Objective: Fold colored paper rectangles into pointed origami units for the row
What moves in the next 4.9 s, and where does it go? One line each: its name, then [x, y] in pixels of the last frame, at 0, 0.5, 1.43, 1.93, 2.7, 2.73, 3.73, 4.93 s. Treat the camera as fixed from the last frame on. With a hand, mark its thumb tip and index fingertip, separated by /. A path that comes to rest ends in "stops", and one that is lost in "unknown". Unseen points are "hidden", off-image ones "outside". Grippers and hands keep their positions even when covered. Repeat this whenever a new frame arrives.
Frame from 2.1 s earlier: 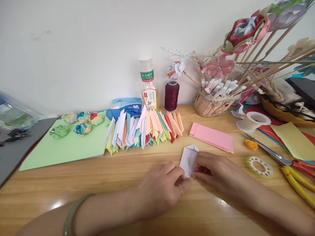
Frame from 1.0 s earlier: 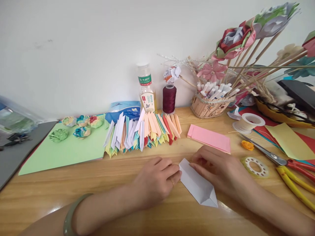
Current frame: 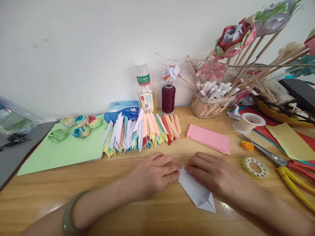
white origami paper: [196, 189] [197, 188] [197, 188] [189, 179] [188, 168] [188, 168] [186, 164] [185, 164]
left hand: [175, 177]/[181, 174] [175, 176]/[181, 173] [176, 178]/[182, 173] [174, 177]/[173, 177] [178, 177]/[176, 179] [177, 177]/[176, 180] [179, 170]/[178, 174] [175, 167]/[174, 172]
right hand: [192, 171]/[186, 174] [193, 169]/[185, 169] [196, 173]/[193, 178] unknown

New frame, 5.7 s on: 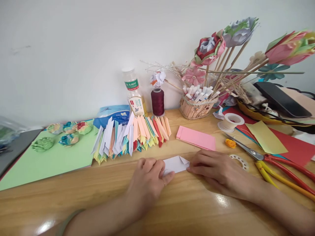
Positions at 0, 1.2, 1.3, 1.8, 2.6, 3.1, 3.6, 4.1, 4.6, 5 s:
white origami paper: [175, 165] [169, 168] [174, 172] [176, 167] [175, 167] [174, 166] [174, 165] stops
left hand: [171, 173]/[170, 175] [161, 173]/[162, 164] [171, 175]/[170, 163] [168, 160]/[172, 160] [166, 174]/[164, 172] [165, 171]/[165, 169] [163, 167]/[163, 171] [165, 168]/[164, 168] [162, 165]/[163, 170] [161, 164]/[161, 169]
right hand: [199, 170]/[187, 173] [195, 199]/[174, 195] [195, 211]/[173, 208] [192, 167]/[182, 162] [192, 169]/[182, 163] [191, 169]/[179, 164] [189, 165]/[185, 167] [187, 163]/[185, 167] [185, 162]/[186, 167] [185, 161]/[188, 167]

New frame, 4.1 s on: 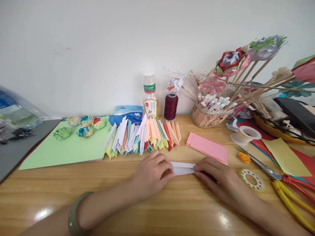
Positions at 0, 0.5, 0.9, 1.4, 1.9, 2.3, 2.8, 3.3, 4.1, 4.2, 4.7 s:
white origami paper: [182, 168] [182, 169] [182, 169] [186, 168] [187, 175] [183, 184] stops
left hand: [174, 172]/[173, 173] [171, 170]/[171, 174] [169, 168]/[170, 174] [182, 183]/[185, 172] [179, 181]/[184, 181] [183, 191]/[182, 173] stops
right hand: [197, 171]/[194, 175] [195, 170]/[196, 176] [195, 168]/[197, 175] [199, 167]/[192, 165] [194, 185]/[183, 166] [187, 190]/[181, 175] [190, 193]/[179, 175] [195, 191]/[181, 175] [197, 202]/[180, 182] [196, 203]/[180, 183] [202, 222]/[180, 187]

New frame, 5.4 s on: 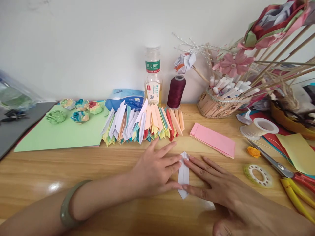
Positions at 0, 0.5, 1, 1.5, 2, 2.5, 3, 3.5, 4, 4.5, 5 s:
white origami paper: [184, 175] [184, 175] [185, 176] [185, 176] [185, 176] [185, 176] [185, 169] [182, 167] [179, 168] [182, 166] [176, 167]
left hand: [186, 188]/[184, 165] [182, 183]/[185, 176] [184, 182]/[184, 175] [182, 183]/[186, 176] [181, 195]/[188, 189] [186, 222]/[182, 217] [177, 177]/[177, 175] [175, 168]/[173, 173] [168, 165]/[164, 167] [165, 167]/[163, 168] [171, 170]/[173, 165]
right hand: outside/[182, 186] [204, 179]/[188, 161] [200, 173]/[186, 157] [202, 177]/[182, 165] [201, 175]/[184, 165] [202, 176]/[184, 166] [197, 175]/[191, 173] [191, 165]/[192, 170] [187, 160]/[188, 163] [193, 155]/[192, 161] [188, 164]/[192, 166]

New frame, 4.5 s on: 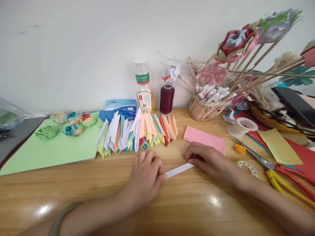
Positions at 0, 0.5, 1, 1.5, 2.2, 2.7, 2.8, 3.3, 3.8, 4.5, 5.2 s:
white origami paper: [178, 170] [173, 171] [174, 167] [179, 176] [177, 176] [181, 166] [182, 165] [182, 168] [180, 161] [123, 125] [140, 141]
left hand: [162, 173]/[160, 174] [168, 175]/[170, 170] [175, 170]/[176, 169] [183, 177]/[186, 182] [186, 178]/[185, 177] [171, 165]/[169, 166] [172, 167]/[168, 166] [171, 167]/[169, 173] [156, 158]/[160, 164] [117, 114]/[122, 111] [146, 146]/[149, 137]
right hand: [187, 158]/[187, 164] [184, 168]/[187, 169] [186, 170]/[182, 174] [193, 177]/[182, 181] [196, 175]/[194, 181] [200, 164]/[196, 171] [201, 163]/[198, 170] [203, 166]/[198, 171] [211, 155]/[202, 151] [217, 135]/[212, 130] [211, 141]/[202, 137]

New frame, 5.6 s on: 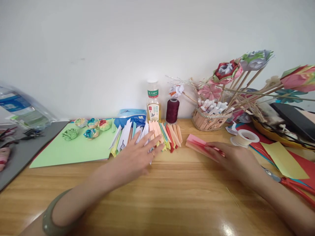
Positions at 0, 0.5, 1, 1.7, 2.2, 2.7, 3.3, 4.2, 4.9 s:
pink paper rectangle: [203, 146] [202, 149] [180, 178] [186, 177] [186, 176] [184, 175] [185, 173] [186, 175] [185, 177]
left hand: [149, 165]/[164, 147] [149, 155]/[155, 128] [176, 182]/[174, 184] [173, 184]/[175, 186] [167, 184]/[171, 186] [166, 180]/[168, 184] [167, 178]/[170, 184] [175, 189]/[191, 183] [169, 200]/[175, 187]
right hand: [211, 147]/[207, 148] [211, 148]/[204, 144] [192, 182]/[182, 181] [199, 180]/[195, 174] [199, 176]/[195, 169] [200, 176]/[194, 169] [201, 174]/[193, 166] [203, 175]/[196, 167] [206, 190]/[190, 184]

